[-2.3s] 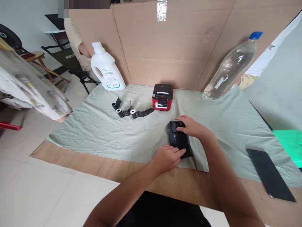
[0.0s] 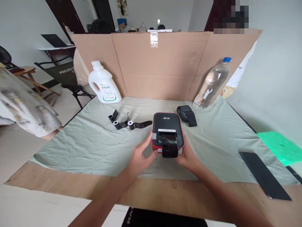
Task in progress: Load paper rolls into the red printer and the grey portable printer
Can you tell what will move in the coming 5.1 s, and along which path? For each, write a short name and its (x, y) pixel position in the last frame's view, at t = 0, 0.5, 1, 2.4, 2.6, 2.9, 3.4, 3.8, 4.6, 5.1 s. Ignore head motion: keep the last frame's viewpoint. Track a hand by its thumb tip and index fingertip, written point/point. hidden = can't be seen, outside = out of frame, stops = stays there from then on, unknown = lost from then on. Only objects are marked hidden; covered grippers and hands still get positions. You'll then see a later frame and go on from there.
red printer with black lid: (167, 134) (165, 142) (165, 140) (165, 138) stops
black paper roll with white core: hidden hidden hidden (163, 133) (163, 134) (128, 128) (117, 143) stops
black paper roll with white core: (131, 125) (131, 125) (131, 125) (131, 125) (131, 125) (131, 125) (131, 125) (129, 125) (163, 136) (164, 138)
left hand: (157, 148)/(153, 130) (153, 157)/(152, 141) (154, 154)/(155, 145) (151, 157)/(155, 147) (144, 150)/(144, 139) (144, 149)/(142, 140) (151, 149)/(147, 140) (145, 149)/(143, 140) (162, 156)/(167, 152) (163, 155)/(169, 153)
right hand: (168, 149)/(179, 124) (165, 158)/(178, 134) (170, 156)/(178, 134) (163, 138)/(160, 137) (163, 137)/(159, 135) (125, 133)/(121, 128) (113, 141)/(113, 135) (128, 128)/(126, 125) (166, 133)/(161, 132) (167, 127)/(166, 131)

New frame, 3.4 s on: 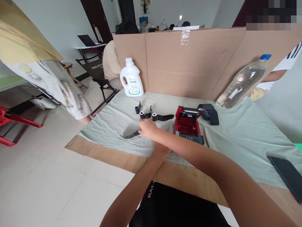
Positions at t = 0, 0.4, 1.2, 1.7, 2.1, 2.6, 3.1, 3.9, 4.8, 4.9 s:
red printer with black lid: (188, 128) (188, 128) (188, 128) (188, 128) (190, 130) (188, 132) (188, 134) (187, 133) (184, 103) (183, 102)
black paper roll with white core: (155, 117) (153, 116) (188, 129) (190, 129) (190, 129) hidden hidden hidden hidden hidden
left hand: (172, 140)/(169, 131) (167, 139)/(166, 131) (187, 145)/(192, 142) (187, 144)/(194, 143) (188, 147)/(194, 145) (187, 145)/(192, 143) (179, 132)/(177, 122) (178, 130)/(177, 121) (178, 97)/(181, 104) (178, 96)/(179, 103)
right hand: (142, 128)/(141, 123) (152, 119)/(151, 116) (189, 127)/(184, 125) (191, 121)/(190, 125) (202, 110)/(198, 112) (199, 129)/(198, 120) (198, 132)/(198, 119) (198, 133)/(197, 119) (185, 110)/(189, 99) (183, 108)/(188, 98)

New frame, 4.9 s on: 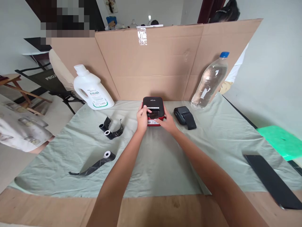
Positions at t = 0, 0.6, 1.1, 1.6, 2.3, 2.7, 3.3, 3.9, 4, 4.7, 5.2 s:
grey portable printer: (183, 115) (182, 114) (181, 119) (179, 147) stops
black paper roll with white core: hidden hidden hidden hidden hidden hidden hidden hidden (177, 144) (177, 142) (149, 135)
left hand: (145, 106)/(150, 114) (146, 109)/(149, 112) (152, 115)/(149, 106) (154, 131)/(157, 129) (168, 156)/(170, 149) (165, 153)/(169, 151) (167, 152)/(170, 151) (161, 152)/(169, 139) (160, 149)/(167, 135) (176, 147)/(175, 144) (150, 139)/(148, 135)
right hand: (154, 119)/(159, 106) (170, 115)/(176, 104) (179, 125)/(192, 111) (177, 156)/(192, 136) (173, 157)/(189, 140) (172, 158)/(191, 140) (172, 157)/(192, 140) (173, 157)/(192, 140) (172, 157)/(192, 140) (172, 158)/(191, 140) (169, 162)/(193, 141)

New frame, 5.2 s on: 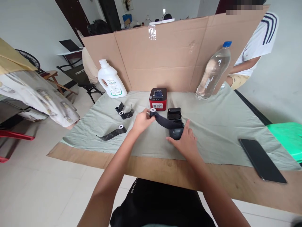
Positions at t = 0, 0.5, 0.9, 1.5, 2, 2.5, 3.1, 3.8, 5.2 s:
grey portable printer: (176, 126) (175, 125) (173, 127) (175, 126) (172, 124) (172, 122) (173, 124) (173, 129) (178, 115)
black paper roll with white core: (122, 129) (122, 129) (126, 128) (178, 120) (174, 120) (174, 121) (175, 125) hidden hidden
black paper roll with white core: (153, 113) (138, 121) stops
left hand: (154, 117)/(152, 114) (139, 125)/(134, 120) (132, 128)/(129, 127) (176, 132)/(174, 121) (174, 133)/(177, 127) (173, 132)/(178, 132) (174, 134)/(178, 134) (176, 137)/(180, 138) (183, 151)/(187, 142)
right hand: (168, 135)/(189, 120) (170, 134)/(189, 119) (175, 130)/(177, 121) (182, 123)/(176, 119) (177, 122)/(173, 118) (177, 123)/(173, 119) (176, 110)/(173, 109) (175, 125)/(174, 121) (175, 115)/(182, 106)

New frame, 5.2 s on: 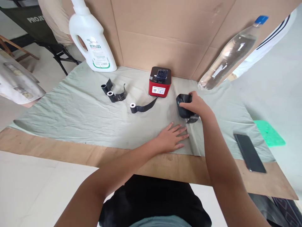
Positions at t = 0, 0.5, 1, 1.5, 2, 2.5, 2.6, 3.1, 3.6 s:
grey portable printer: (185, 106) (188, 91) (186, 90) (185, 90) (192, 89) stops
red printer with black lid: (160, 82) (160, 82) (160, 82) (160, 82) (160, 82) (165, 79) (171, 76) (176, 113) (175, 113)
left hand: (184, 145)/(188, 136) (186, 148)/(190, 140) (186, 149)/(190, 140) (186, 149)/(190, 139) (171, 115)/(175, 105) (157, 86)/(158, 77) (160, 89)/(161, 75) (163, 127)/(164, 112) (128, 105)/(127, 101)
right hand: (179, 104)/(188, 95) (184, 90)/(192, 81) (183, 90)/(190, 82) (181, 89)/(188, 83) (171, 89)/(177, 75) (162, 89)/(178, 68) (167, 91)/(186, 68) (172, 129)/(191, 106) (172, 128)/(190, 106)

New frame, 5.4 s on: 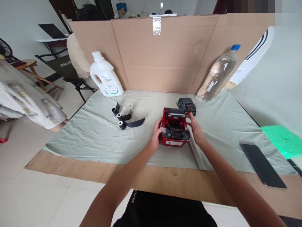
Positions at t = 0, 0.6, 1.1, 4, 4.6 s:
black paper roll with white core: (174, 128) (172, 124) (157, 118) (110, 137) (110, 137)
black paper roll with white core: (122, 125) (122, 125) (122, 125) (147, 120) (174, 120)
left hand: (163, 127)/(162, 117) (163, 128)/(163, 118) (164, 126)/(165, 121) (161, 124)/(160, 119) (170, 140)/(175, 134)
right hand: (190, 118)/(187, 109) (173, 127)/(173, 126) (158, 122)/(156, 117) (139, 121)/(145, 122) (175, 126)/(174, 115)

